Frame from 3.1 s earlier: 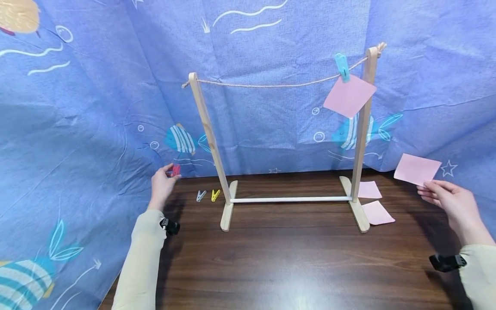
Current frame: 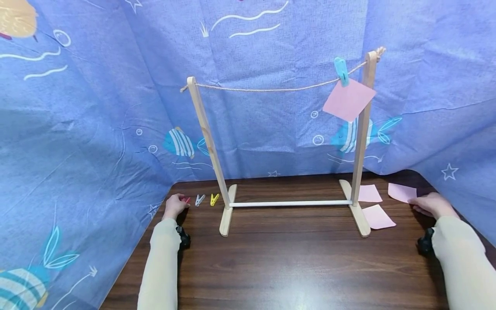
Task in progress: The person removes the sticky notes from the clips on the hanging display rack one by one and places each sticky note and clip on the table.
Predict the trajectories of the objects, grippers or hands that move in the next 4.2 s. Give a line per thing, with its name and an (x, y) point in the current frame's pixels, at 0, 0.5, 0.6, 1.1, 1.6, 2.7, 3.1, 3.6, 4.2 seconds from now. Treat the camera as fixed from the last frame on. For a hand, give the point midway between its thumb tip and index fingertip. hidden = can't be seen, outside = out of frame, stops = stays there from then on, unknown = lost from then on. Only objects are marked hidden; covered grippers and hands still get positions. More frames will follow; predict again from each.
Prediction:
left hand: (185, 202) (182, 203) (182, 204) (172, 184) (160, 147) (221, 93) (267, 76) (307, 70) unknown

